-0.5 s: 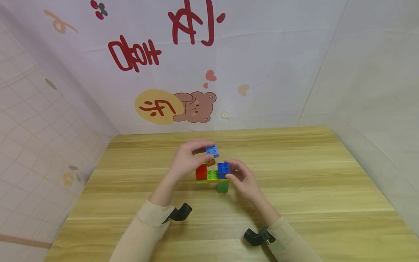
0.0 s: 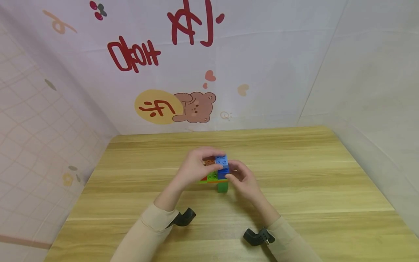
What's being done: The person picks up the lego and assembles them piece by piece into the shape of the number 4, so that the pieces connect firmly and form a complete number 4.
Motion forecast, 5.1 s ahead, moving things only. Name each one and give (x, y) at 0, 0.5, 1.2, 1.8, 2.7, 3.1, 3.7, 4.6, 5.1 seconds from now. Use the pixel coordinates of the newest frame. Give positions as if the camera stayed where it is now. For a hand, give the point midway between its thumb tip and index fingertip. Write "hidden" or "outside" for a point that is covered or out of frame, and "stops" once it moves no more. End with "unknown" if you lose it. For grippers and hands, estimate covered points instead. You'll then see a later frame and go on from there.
left hand: (225, 162) (226, 166) (226, 166) (226, 166) (227, 165) (227, 166) (227, 166) (208, 147) (203, 151)

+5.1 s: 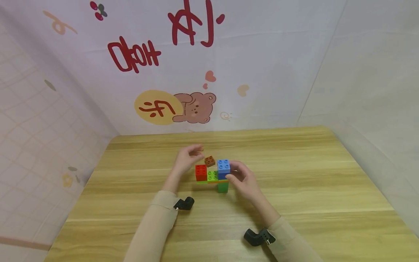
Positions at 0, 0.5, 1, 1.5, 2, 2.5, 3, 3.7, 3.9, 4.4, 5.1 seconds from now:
brown lego brick: (209, 161) (209, 161) (209, 161) (206, 159) (198, 158) (197, 158) (201, 164) (201, 167) stops
left hand: (203, 151) (210, 159) (212, 161) (208, 160) (198, 157) (197, 158) (203, 165) (204, 170) stops

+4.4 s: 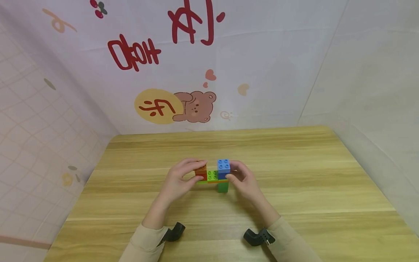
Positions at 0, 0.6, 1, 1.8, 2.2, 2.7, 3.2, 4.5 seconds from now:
brown lego brick: (201, 168) (201, 167) (202, 166) (201, 167) (201, 166) (201, 166) (203, 163) (209, 160)

